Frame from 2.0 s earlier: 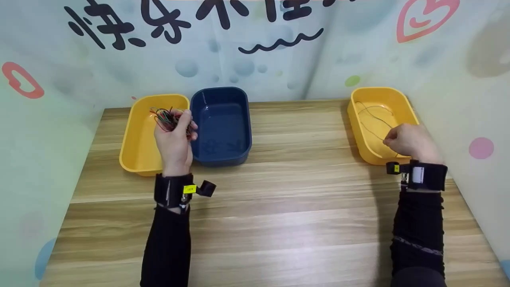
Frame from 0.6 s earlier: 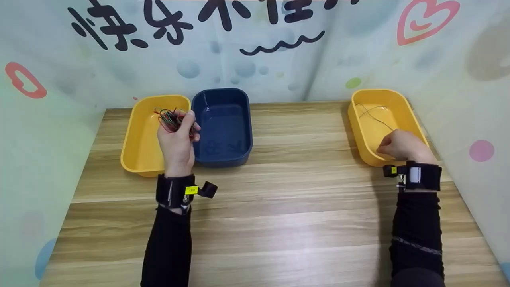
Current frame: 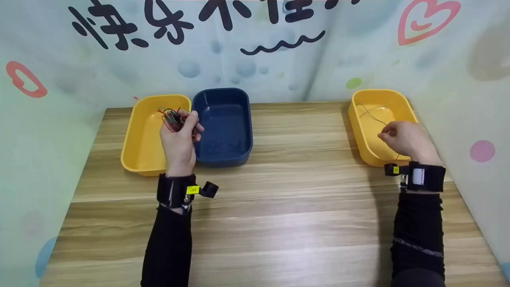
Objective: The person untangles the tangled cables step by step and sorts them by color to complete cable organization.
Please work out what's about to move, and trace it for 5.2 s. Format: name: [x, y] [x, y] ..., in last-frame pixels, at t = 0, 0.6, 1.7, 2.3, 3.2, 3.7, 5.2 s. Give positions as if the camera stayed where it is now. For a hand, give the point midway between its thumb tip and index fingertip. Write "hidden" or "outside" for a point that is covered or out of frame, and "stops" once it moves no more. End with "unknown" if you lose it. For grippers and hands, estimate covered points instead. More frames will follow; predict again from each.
tangled bundle of red, black and green cables: [175, 120] [189, 121] [260, 152] [276, 164] [270, 162] [267, 159] [247, 140]
thin green cable: hidden hidden hidden hidden [283, 161] [286, 158] [270, 158]
left hand: [192, 108] [207, 111] [270, 146] [278, 158] [272, 158] [273, 156] [262, 135]
right hand: [378, 130] [368, 112] [303, 140] [283, 154] [288, 156] [293, 152] [281, 163]

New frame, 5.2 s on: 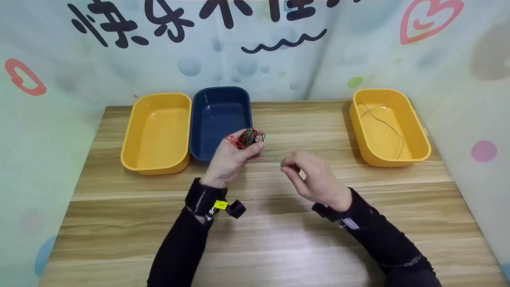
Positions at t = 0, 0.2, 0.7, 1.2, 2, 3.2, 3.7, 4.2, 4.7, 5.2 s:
tangled bundle of red, black and green cables: [247, 139] [246, 137] [243, 136] [239, 135] [229, 132] [213, 123] [212, 123] [190, 117] stops
thin green cable: [270, 157] [267, 160] [265, 165] [263, 164] [257, 159] [251, 156] [252, 157] [242, 156] stops
left hand: [262, 134] [260, 132] [256, 129] [253, 124] [245, 120] [227, 110] [227, 109] [203, 102] stops
right hand: [281, 162] [276, 167] [272, 174] [272, 175] [278, 173] [279, 177] [281, 178] [280, 181] [282, 180] [284, 179]

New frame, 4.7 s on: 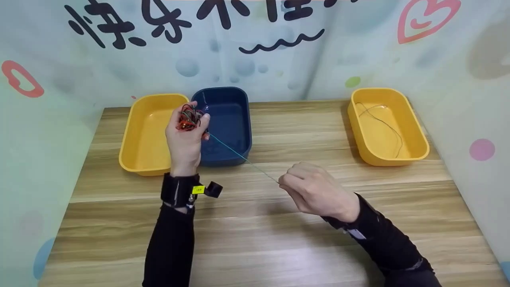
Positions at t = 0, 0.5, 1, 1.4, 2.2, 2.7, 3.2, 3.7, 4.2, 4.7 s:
tangled bundle of red, black and green cables: [188, 118] [188, 118] [190, 118] [190, 118] [195, 118] [226, 137] [237, 148] [238, 148] [239, 150] [237, 152]
thin green cable: [241, 157] [242, 156] [244, 157] [245, 157] [261, 141] [291, 132] [300, 133] stops
left hand: [201, 103] [201, 103] [202, 103] [202, 103] [212, 108] [241, 136] [251, 148] [253, 147] [255, 145] [254, 155]
right hand: [281, 180] [282, 179] [286, 181] [288, 180] [311, 148] [336, 116] [339, 111] stops

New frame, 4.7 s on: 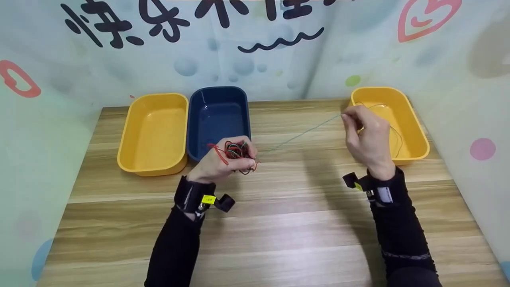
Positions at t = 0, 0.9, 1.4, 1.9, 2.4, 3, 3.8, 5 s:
tangled bundle of red, black and green cables: [236, 152] [219, 138] [190, 125] [184, 123] [171, 120] [154, 124] [166, 124] [171, 125]
thin green cable: [300, 134] [291, 128] [262, 138] [259, 138] [257, 135] [364, 109] [368, 87] [399, 97]
left hand: [253, 155] [233, 134] [204, 114] [199, 112] [185, 106] [164, 105] [177, 106] [184, 108]
right hand: [341, 109] [340, 113] [312, 142] [312, 146] [322, 145] [375, 112] [422, 97] [442, 115]

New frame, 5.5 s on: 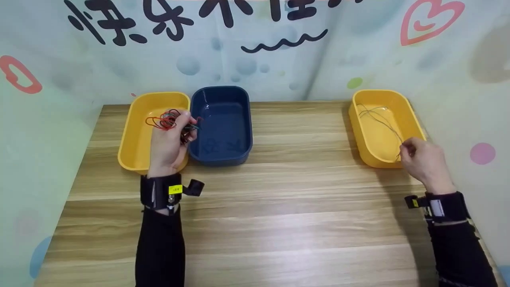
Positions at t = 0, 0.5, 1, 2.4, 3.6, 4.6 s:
tangled bundle of red, black and green cables: [174, 124] [175, 124] [177, 124] [207, 129] [246, 148] [256, 154]
thin green cable: [378, 115] [370, 116] [365, 127] hidden [363, 126] [363, 126]
left hand: [189, 108] [190, 109] [192, 109] [221, 119] [260, 138] [264, 148]
right hand: [402, 141] [398, 146] [399, 149] [352, 117] [277, 137] [263, 147]

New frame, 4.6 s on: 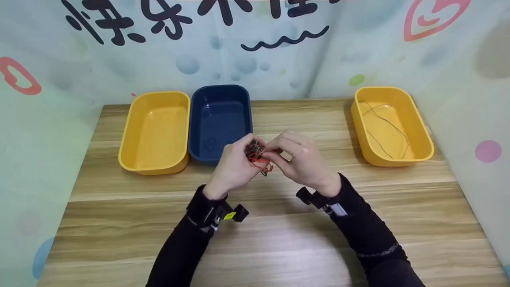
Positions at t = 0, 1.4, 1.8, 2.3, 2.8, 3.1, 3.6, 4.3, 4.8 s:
tangled bundle of red, black and green cables: [257, 154] [258, 159] [248, 157] [242, 155] [242, 155] [237, 150] [221, 134] [205, 128] [204, 128]
thin green cable: hidden [279, 145] [273, 145] [268, 147] [272, 146] [270, 144] [257, 145] [248, 146] [247, 146]
left hand: [264, 148] [267, 157] [257, 155] [246, 148] [247, 149] [249, 145] [229, 120] [216, 113] [215, 115]
right hand: [263, 147] [288, 131] [288, 136] [283, 138] [290, 135] [290, 135] [277, 147] [279, 154] [278, 156]

